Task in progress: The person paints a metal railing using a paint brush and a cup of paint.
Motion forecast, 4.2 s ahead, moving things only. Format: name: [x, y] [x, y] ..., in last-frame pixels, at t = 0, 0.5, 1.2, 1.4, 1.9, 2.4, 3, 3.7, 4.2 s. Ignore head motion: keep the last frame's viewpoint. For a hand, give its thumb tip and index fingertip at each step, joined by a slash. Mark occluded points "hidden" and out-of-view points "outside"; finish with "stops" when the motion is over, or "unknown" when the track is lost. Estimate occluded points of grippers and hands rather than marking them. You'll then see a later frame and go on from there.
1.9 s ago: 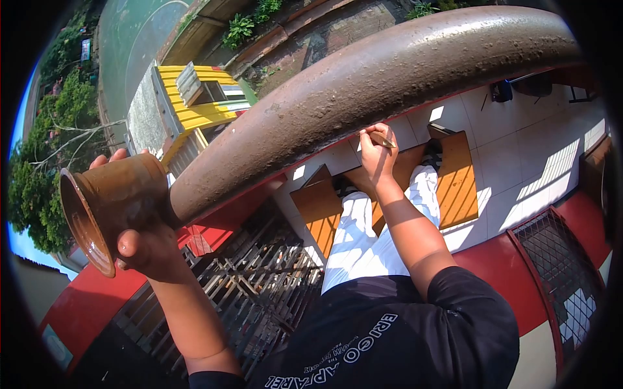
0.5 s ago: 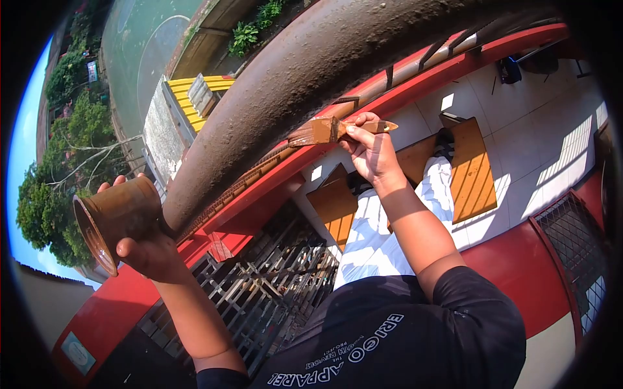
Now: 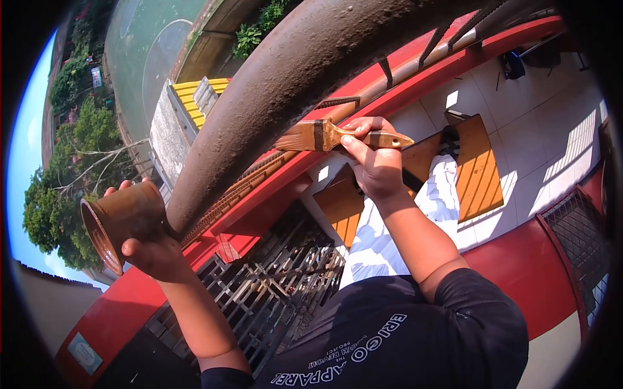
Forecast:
wooden-handled paint brush: [341, 137] [350, 127] [349, 126] [331, 152] [355, 129] [369, 125] [354, 157] [354, 146] [366, 129]
left hand: [124, 252]/[107, 191] [124, 253]/[107, 191] [124, 251]/[105, 192] [124, 252]/[108, 191] [124, 253]/[108, 192] [121, 250]/[107, 190] [121, 267]/[101, 202] stops
right hand: [344, 138]/[354, 131] [354, 126]/[364, 121] [348, 127]/[358, 122] [327, 152]/[339, 149] [356, 130]/[361, 128] [371, 125]/[380, 124] [350, 164]/[362, 168] [351, 152]/[361, 154] [362, 133]/[367, 133]

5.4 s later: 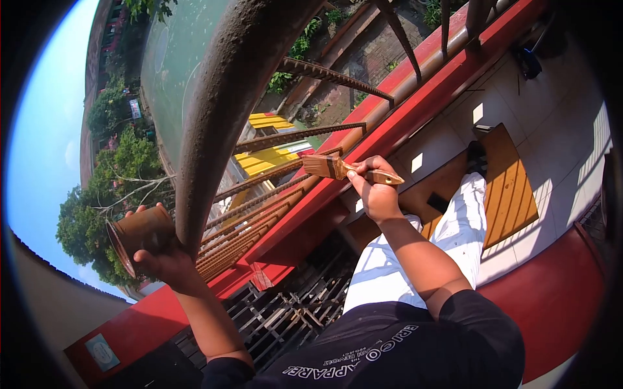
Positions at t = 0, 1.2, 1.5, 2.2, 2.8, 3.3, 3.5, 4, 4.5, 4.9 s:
cup of brown paint: [142, 237] [261, 336] [261, 332] [256, 327] [273, 328] [269, 334] [271, 336] [268, 332] [185, 313] [220, 324]
wooden-handled paint brush: [349, 170] [211, 385] [208, 381] [251, 305] [278, 243] [268, 247] [259, 247] [258, 240] [287, 230] [287, 222]
left hand: [133, 261]/[130, 214] [284, 342]/[231, 325] [284, 339]/[233, 321] [281, 337]/[234, 318] [295, 335]/[257, 318] [292, 340]/[250, 324] [295, 344]/[256, 327] [289, 336]/[253, 326] [209, 330]/[173, 303] [240, 344]/[217, 311]
right hand: [357, 167]/[364, 166] [219, 383]/[205, 385] [212, 380]/[197, 381] [248, 327]/[229, 316] [303, 253]/[290, 261] [294, 255]/[284, 268] [292, 260]/[281, 268] [289, 250]/[275, 260] [309, 245]/[296, 249] [314, 243]/[297, 247]

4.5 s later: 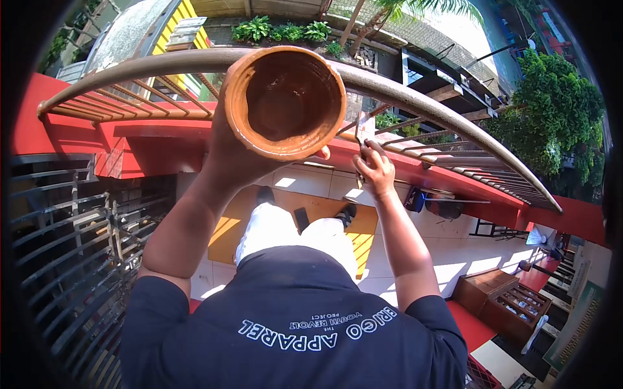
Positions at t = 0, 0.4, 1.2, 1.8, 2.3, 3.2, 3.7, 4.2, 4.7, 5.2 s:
cup of brown paint: [285, 103] [305, 160] [347, 198] [343, 192] [340, 193] [333, 198] [354, 208] [345, 230] [340, 237] [358, 233]
wooden-handled paint brush: [363, 146] [381, 146] [399, 150] [414, 146] [386, 152] [372, 156] [439, 219] [392, 249] [391, 252] [435, 231]
left hand: [309, 155]/[268, 72] [335, 199]/[310, 143] [367, 220]/[334, 172] [359, 218]/[335, 171] [354, 219]/[334, 173] [347, 222]/[327, 177] [367, 229]/[350, 185] [358, 237]/[337, 210] [353, 245]/[329, 218] [370, 241]/[348, 214]
right hand: [359, 164]/[354, 160] [373, 167]/[372, 161] [395, 154]/[403, 155] [413, 146]/[417, 148] [382, 150]/[387, 153] [371, 153]/[374, 156] [440, 221]/[453, 215] [383, 250]/[395, 245] [390, 252]/[405, 245] [445, 232]/[458, 225]

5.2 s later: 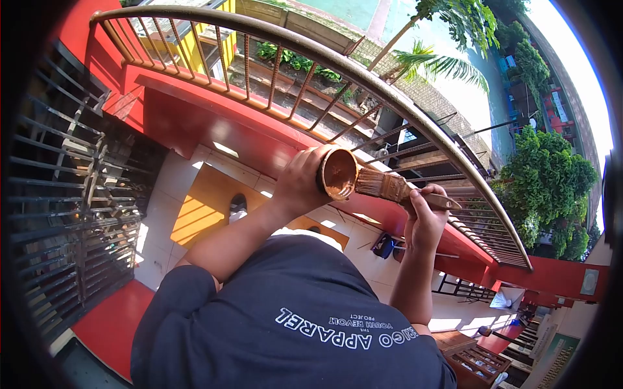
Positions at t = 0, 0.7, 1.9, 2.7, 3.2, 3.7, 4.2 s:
cup of brown paint: [336, 174] [294, 190] [264, 177] [261, 179] [258, 177] [249, 170] [250, 171]
wooden-handled paint brush: [404, 192] [372, 169] [349, 154] [351, 148] [353, 144] [370, 134] [372, 133]
left hand: [344, 191]/[332, 148] [303, 216]/[295, 172] [267, 198]/[266, 162] [268, 201]/[264, 166] [268, 198]/[262, 165] [258, 190]/[253, 159] [259, 193]/[255, 157]
right hand: [413, 192]/[425, 188] [372, 174]/[380, 178] [348, 158]/[351, 162] [347, 153]/[352, 157] [347, 149]/[347, 153] [360, 140]/[356, 139] [361, 136]/[357, 135]

